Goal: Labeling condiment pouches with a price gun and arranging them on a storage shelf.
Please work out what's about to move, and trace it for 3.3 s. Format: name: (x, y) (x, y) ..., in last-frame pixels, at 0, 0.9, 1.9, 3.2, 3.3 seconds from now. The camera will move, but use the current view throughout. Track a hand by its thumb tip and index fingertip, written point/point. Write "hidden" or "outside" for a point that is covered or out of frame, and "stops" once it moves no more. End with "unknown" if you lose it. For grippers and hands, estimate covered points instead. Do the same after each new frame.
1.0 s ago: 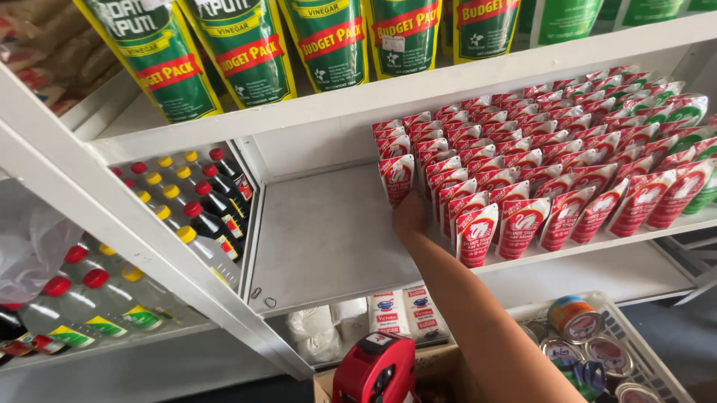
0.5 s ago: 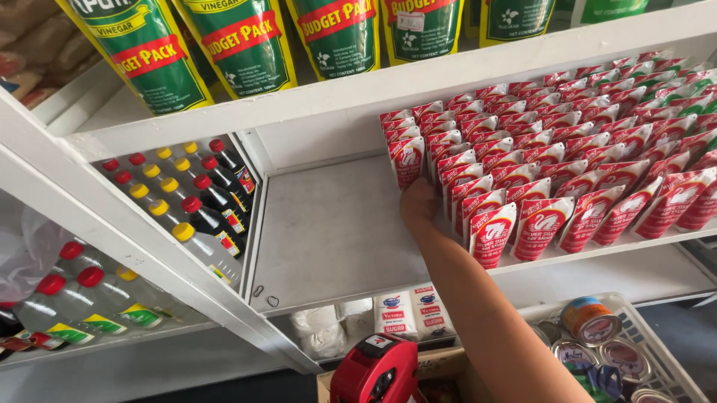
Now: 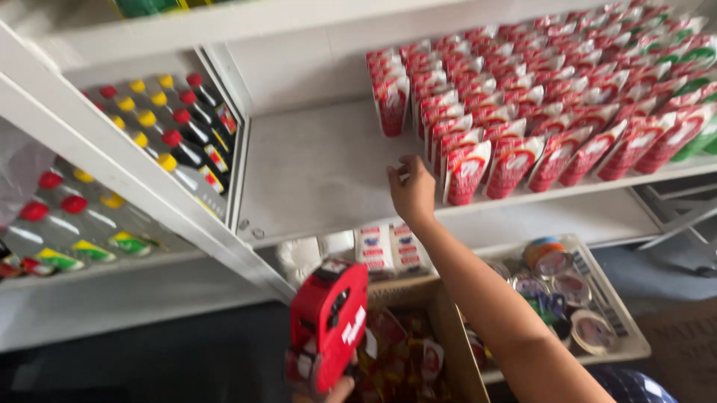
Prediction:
red price gun: (329, 325) (340, 345) (346, 317) (387, 326) (385, 328)
red and white soy sauce pouch: hidden hidden (402, 292) (443, 293) (442, 293)
left hand: (339, 395)/(337, 372) (336, 382)/(331, 374) (358, 382)/(360, 357) (386, 386)/(391, 366) (386, 390)/(391, 370)
right hand: (391, 174)/(406, 167) (372, 308)/(375, 305) (415, 273)/(405, 267) (457, 268)/(426, 267) (458, 267)/(429, 266)

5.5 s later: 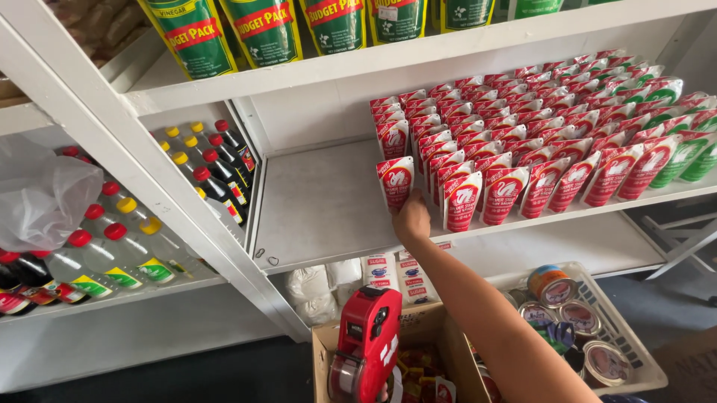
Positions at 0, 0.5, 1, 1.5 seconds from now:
red and white soy sauce pouch: (395, 185) (401, 153) (400, 162) (400, 162)
right hand: (392, 208)/(412, 194) (398, 177)/(416, 168) (404, 217)/(414, 206) (402, 373)/(400, 356)

